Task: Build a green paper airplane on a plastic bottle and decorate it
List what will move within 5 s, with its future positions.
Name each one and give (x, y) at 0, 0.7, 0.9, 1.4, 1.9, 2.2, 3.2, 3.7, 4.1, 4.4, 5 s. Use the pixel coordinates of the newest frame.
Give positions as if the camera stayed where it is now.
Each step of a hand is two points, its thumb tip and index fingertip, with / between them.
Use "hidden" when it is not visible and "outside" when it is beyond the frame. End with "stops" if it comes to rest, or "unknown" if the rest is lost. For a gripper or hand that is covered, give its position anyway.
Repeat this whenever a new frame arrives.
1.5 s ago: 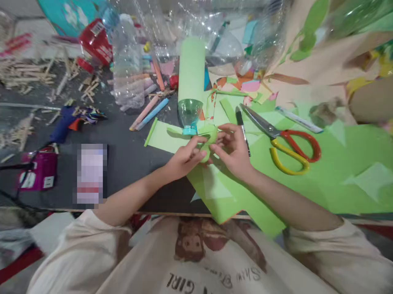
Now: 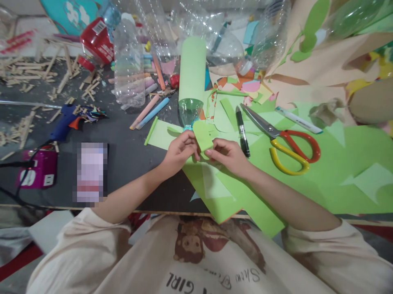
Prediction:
small rounded green paper cutout: (203, 139) (204, 144) (203, 146) (205, 146) (206, 149) stops
left hand: (204, 144)/(197, 146) (208, 154)/(199, 146) (209, 152)/(196, 145) (210, 154)/(198, 143) (211, 148)/(197, 153) (210, 146)/(195, 155) (208, 153)/(192, 158) (209, 153)/(191, 157) (212, 152)/(191, 156) (213, 153)/(195, 156) (215, 153)/(189, 156)
right hand: (201, 154)/(213, 158) (199, 156)/(215, 163) (206, 152)/(211, 162) (203, 155)/(205, 149) (204, 150)/(210, 148) (204, 150)/(212, 151) (208, 146)/(218, 153) (210, 144)/(217, 154) (210, 144)/(215, 155) (212, 142)/(217, 152) (208, 144)/(215, 153)

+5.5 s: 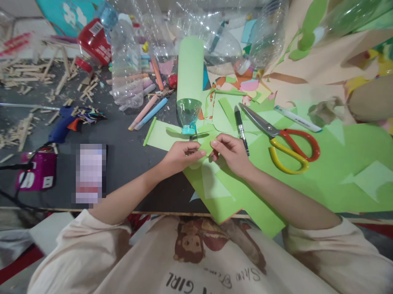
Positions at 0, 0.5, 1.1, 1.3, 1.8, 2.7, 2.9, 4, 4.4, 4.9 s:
small rounded green paper cutout: (205, 150) (203, 147) (204, 149) (204, 149) (204, 145) (200, 147) (201, 147) (208, 138) (206, 143) (202, 148)
left hand: (211, 152)/(191, 159) (207, 149)/(188, 156) (206, 146)/(193, 154) (206, 146)/(192, 155) (206, 146)/(194, 156) (211, 151)/(203, 156) (210, 152)/(203, 159) (193, 149)/(204, 127) (193, 148)/(201, 135) (196, 144)/(197, 142)
right hand: (209, 142)/(215, 153) (199, 154)/(215, 155) (203, 151)/(212, 154) (201, 151)/(211, 156) (207, 145)/(212, 153) (203, 149)/(208, 150) (204, 150)/(210, 152) (213, 141)/(216, 145) (211, 145)/(213, 148) (205, 149)/(211, 152)

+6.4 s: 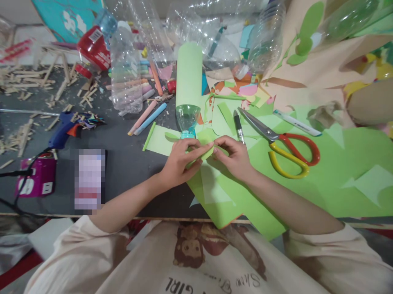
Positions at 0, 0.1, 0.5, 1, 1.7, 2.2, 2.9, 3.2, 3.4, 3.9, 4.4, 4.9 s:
left hand: (198, 157)/(217, 144) (200, 157)/(219, 142) (203, 162)/(218, 140) (202, 164)/(216, 140) (206, 169)/(214, 140) (203, 164)/(215, 142) (200, 159)/(208, 157) (197, 158)/(199, 153) (196, 157)/(199, 153) (197, 159)/(204, 160) stops
right hand: (209, 148)/(212, 152) (210, 147)/(210, 151) (212, 147)/(211, 151) (209, 152)/(213, 151) (210, 152)/(212, 151) (210, 153)/(213, 155) (207, 160)/(211, 161) (205, 160)/(206, 161) (206, 160)/(206, 160) (207, 157)/(211, 161) (204, 162)/(210, 162) (204, 162)/(212, 162)

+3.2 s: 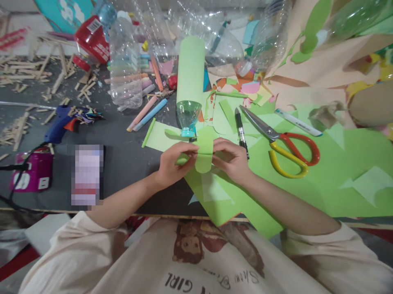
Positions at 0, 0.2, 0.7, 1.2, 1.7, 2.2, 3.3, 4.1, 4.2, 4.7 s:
left hand: (196, 155)/(199, 150) (196, 154)/(199, 151) (197, 156)/(204, 157) (197, 155)/(200, 159) (200, 156)/(201, 158) (199, 155)/(213, 152) (200, 157)/(199, 157) (205, 157)/(202, 160) stops

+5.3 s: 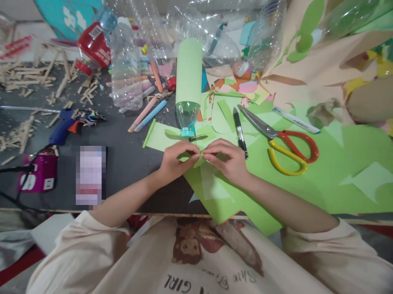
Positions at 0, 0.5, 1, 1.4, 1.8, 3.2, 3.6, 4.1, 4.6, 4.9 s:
small rounded green paper cutout: (201, 154) (202, 153) (200, 147) (200, 146) (202, 146) (201, 146) (203, 147) (205, 146) (204, 148) (204, 150)
left hand: (203, 155)/(198, 158) (204, 154)/(199, 158) (198, 150)/(194, 153) (201, 150)/(193, 153) (202, 156)/(198, 148) (199, 150)/(200, 147) (199, 152)/(204, 146) (201, 154)/(206, 147) (201, 154)/(206, 150) (201, 152)/(206, 150)
right hand: (202, 155)/(200, 157) (202, 155)/(203, 160) (204, 153)/(203, 149) (203, 153)/(203, 149) (204, 152)/(203, 153) (205, 151)/(201, 146) (208, 151)/(203, 150) (209, 152)/(207, 156) (208, 150)/(204, 151) (205, 152)/(200, 151)

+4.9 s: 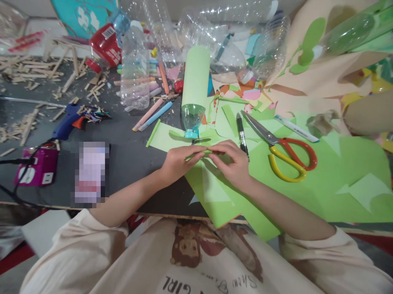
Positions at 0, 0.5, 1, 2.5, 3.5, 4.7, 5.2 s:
left hand: (204, 154)/(209, 153) (205, 155)/(207, 153) (205, 153)/(205, 154) (205, 153)/(204, 156) (205, 154)/(203, 156) (203, 153)/(203, 156) (202, 149)/(201, 152)
right hand: (208, 155)/(203, 153) (209, 153)/(205, 155) (209, 153)/(208, 155) (209, 153)/(208, 157) (209, 153)/(207, 158) (210, 153)/(209, 158) (211, 151)/(209, 148)

